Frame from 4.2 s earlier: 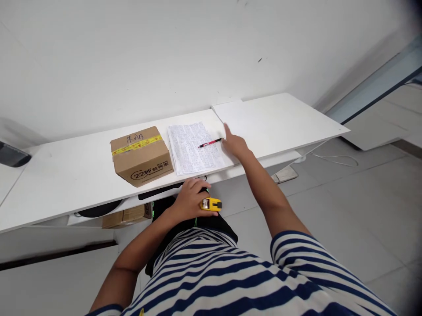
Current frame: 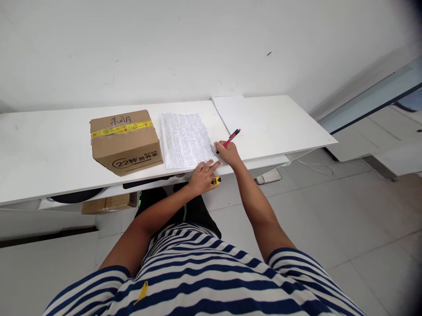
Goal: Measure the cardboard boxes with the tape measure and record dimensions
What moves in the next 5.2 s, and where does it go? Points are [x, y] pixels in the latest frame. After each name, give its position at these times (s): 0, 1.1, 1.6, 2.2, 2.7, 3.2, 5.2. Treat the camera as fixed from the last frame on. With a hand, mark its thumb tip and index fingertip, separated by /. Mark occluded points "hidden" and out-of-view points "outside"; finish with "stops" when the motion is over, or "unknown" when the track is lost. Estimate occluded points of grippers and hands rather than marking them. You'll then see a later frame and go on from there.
yellow tape measure: [216, 181] [217, 181] [216, 181] [216, 181] [211, 188] [146, 171] [228, 114]
red pen: [229, 140] [230, 141] [229, 140] [232, 141] [207, 144] [200, 147] [200, 147]
left hand: [217, 183]/[212, 176] [218, 183]/[214, 177] [218, 183]/[215, 176] [218, 185]/[213, 177] [215, 200]/[205, 179] [148, 179]/[126, 159] unknown
right hand: [216, 143]/[217, 152] [217, 141]/[220, 151] [216, 143]/[218, 152] [216, 139]/[216, 148] [212, 145]/[211, 138] [144, 179]/[146, 150] [229, 113]/[243, 108]

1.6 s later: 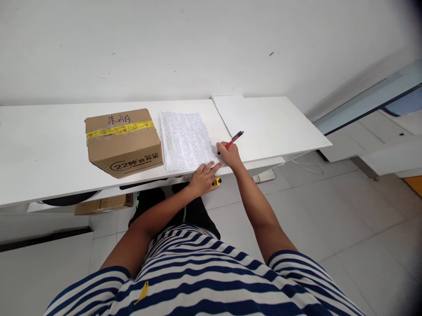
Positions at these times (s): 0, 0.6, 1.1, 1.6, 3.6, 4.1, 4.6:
yellow tape measure: [216, 183] [216, 182] [213, 191] [148, 176] [231, 115] [202, 109] [180, 112]
red pen: [231, 142] [234, 143] [209, 145] [205, 149] stops
left hand: [218, 184]/[215, 177] [218, 187]/[213, 179] [217, 204]/[207, 182] [151, 185]/[127, 163] unknown
right hand: [218, 144]/[220, 154] [218, 140]/[217, 150] [214, 146]/[212, 139] [148, 186]/[147, 153] [233, 114]/[246, 110] [200, 111]/[214, 95] [175, 112]/[186, 98]

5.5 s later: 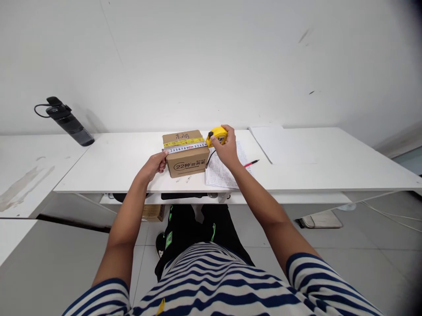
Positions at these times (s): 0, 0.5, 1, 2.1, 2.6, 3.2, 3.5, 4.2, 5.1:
yellow tape measure: [218, 136] [218, 137] [214, 172] [201, 195] [197, 176] [196, 164] [195, 161] [196, 165] [228, 159]
left hand: [170, 150]/[163, 161] [168, 151]/[162, 160] [168, 125]/[165, 135] [191, 131]/[186, 129] [192, 130]/[186, 133] [193, 130]/[187, 134] [193, 130]/[187, 134] [189, 120]/[183, 128] [202, 130]/[197, 133]
right hand: [212, 138]/[221, 127] [212, 138]/[221, 126] [205, 179]/[219, 171] [190, 212]/[202, 182] [185, 191]/[196, 163] [183, 177]/[195, 154] [183, 173]/[194, 150] [186, 175]/[197, 153] [216, 173]/[231, 147]

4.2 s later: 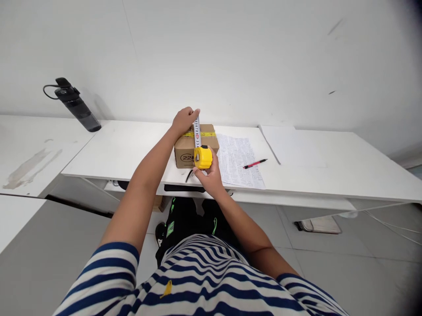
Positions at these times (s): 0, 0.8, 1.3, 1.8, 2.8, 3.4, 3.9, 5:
yellow tape measure: [203, 158] [239, 154] [241, 157] [214, 153] [208, 169] [215, 161] [218, 154] [212, 154]
small cardboard box with yellow tape: [196, 146] [193, 146] [176, 137] [175, 161] stops
left hand: [199, 111]/[193, 119] [212, 123]/[205, 126] [182, 107]/[180, 117] [175, 127]/[175, 140] [191, 145]/[171, 151] [160, 131]/[148, 139] [157, 136]/[146, 143] [167, 142]/[168, 149]
right hand: [193, 168]/[206, 146] [225, 167]/[243, 141] [234, 167]/[242, 149] [209, 156]/[215, 145] [194, 183]/[206, 158] [206, 172]/[221, 147] [213, 161]/[226, 145] [204, 162]/[215, 147]

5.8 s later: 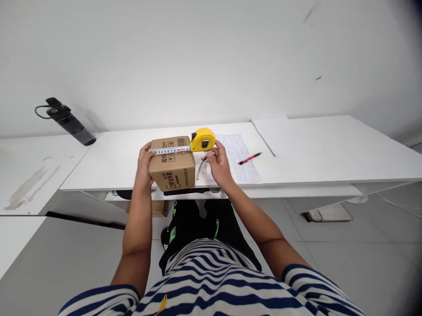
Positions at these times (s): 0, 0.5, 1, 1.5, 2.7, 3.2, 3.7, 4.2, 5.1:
yellow tape measure: [203, 140] [170, 144] [173, 147] [169, 141] stops
red pen: [250, 158] [250, 158] [250, 158] [250, 158] [270, 145] [270, 160] stops
right hand: [208, 150]/[210, 140] [175, 148]/[176, 145] [179, 153]/[178, 145] [197, 142]/[196, 136] [265, 148]/[267, 148] [260, 147]/[250, 159] [249, 158]/[260, 168] stops

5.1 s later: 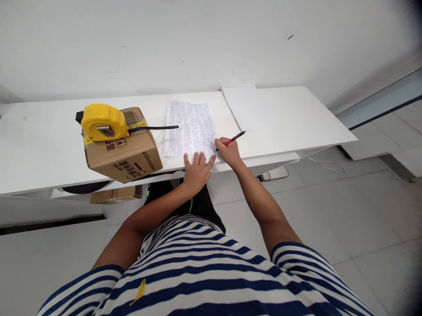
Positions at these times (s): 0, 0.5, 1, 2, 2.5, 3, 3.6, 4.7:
yellow tape measure: [104, 123] [104, 123] [104, 123] [104, 123] [104, 123] [104, 123] [104, 123] [97, 135]
small cardboard box with yellow tape: [123, 148] [123, 148] [123, 148] [123, 148] [123, 148] [123, 148] [123, 148] [125, 163]
red pen: [231, 140] [231, 142] [232, 141] [233, 141] [234, 142] [233, 141] [232, 147] [195, 143]
left hand: [209, 172]/[214, 156] [209, 173]/[214, 157] [209, 172]/[214, 156] [203, 171]/[213, 157] [203, 170]/[213, 156] [203, 171]/[214, 157] [212, 175]/[215, 162] [79, 164]/[84, 142]
right hand: [215, 140]/[222, 149] [216, 141]/[224, 150] [217, 140]/[223, 149] [218, 140]/[223, 149] [221, 139]/[227, 149] [220, 140]/[225, 150] [221, 135]/[218, 141] [88, 148]/[73, 121]

